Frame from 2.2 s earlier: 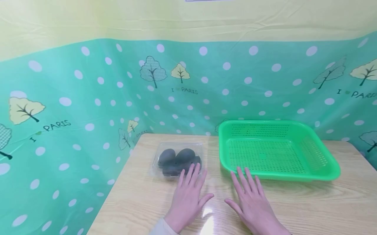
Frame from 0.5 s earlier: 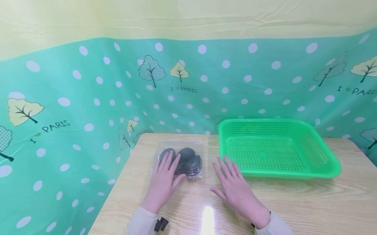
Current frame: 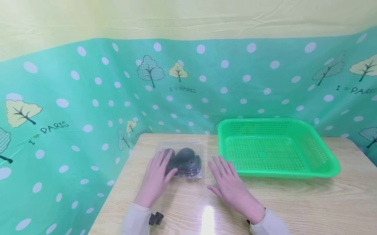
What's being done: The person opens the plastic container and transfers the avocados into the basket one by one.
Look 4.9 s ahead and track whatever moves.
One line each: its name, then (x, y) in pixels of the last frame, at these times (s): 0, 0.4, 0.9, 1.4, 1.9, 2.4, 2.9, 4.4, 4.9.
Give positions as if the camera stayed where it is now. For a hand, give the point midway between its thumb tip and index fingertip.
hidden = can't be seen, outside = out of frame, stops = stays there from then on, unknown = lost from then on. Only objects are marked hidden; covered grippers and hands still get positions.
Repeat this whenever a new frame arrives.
left hand: (171, 161) (168, 159) (163, 159) unknown
right hand: (208, 175) (204, 173) (199, 171) (195, 170) (193, 171) stops

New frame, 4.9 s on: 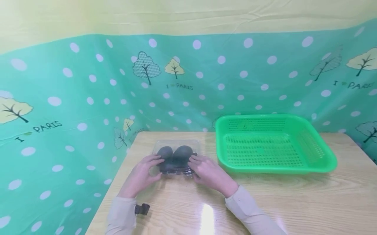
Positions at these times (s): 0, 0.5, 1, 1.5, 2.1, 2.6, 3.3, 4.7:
left hand: (159, 169) (159, 168) (159, 168) (159, 167) (159, 167) (159, 167) (158, 166) (156, 162)

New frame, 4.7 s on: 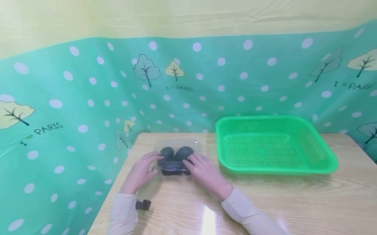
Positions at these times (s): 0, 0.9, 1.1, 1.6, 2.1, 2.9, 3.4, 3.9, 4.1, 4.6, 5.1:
clear plastic clamshell container: (177, 156) (176, 155) (176, 154) (175, 154) (175, 154) (176, 154) (176, 153) (176, 153) (176, 152) (176, 149) (177, 145)
left hand: (156, 164) (155, 156) (155, 154) (148, 150) (143, 149) (144, 145) (144, 140) (142, 136) (143, 134) (142, 128) (143, 131)
right hand: (183, 168) (184, 158) (185, 156) (186, 153) (188, 147) (194, 143) (195, 138) (195, 136) (195, 134) (195, 130) (197, 131)

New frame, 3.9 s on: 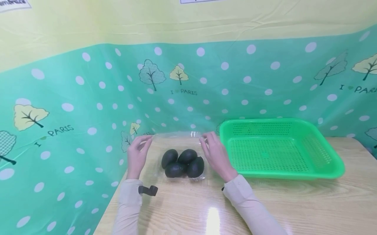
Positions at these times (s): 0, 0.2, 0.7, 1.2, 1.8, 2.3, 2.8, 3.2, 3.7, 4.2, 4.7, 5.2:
left hand: (148, 139) (148, 137) (147, 131) (148, 134) (149, 141) (151, 148) (153, 152) (153, 155) (153, 160) stops
right hand: (199, 138) (199, 137) (199, 133) (201, 134) (197, 138) (197, 146) (193, 157) (192, 162) (190, 167) (190, 169) (188, 170) (186, 173)

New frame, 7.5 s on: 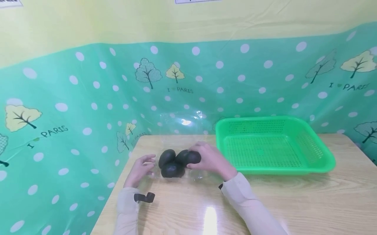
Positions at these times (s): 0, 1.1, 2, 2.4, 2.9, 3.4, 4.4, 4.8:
dark avocado: (191, 158) (212, 149) (227, 145) (232, 148) (236, 151) (236, 153) (238, 160) (238, 160)
right hand: (185, 161) (204, 147) (222, 143) (227, 146) (231, 149) (231, 153) (233, 150) (224, 144)

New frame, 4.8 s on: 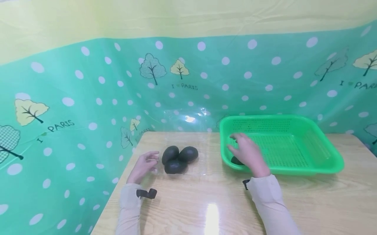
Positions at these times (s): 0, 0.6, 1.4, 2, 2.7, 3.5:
right hand: (228, 142) (208, 141) (193, 151) (185, 155) stops

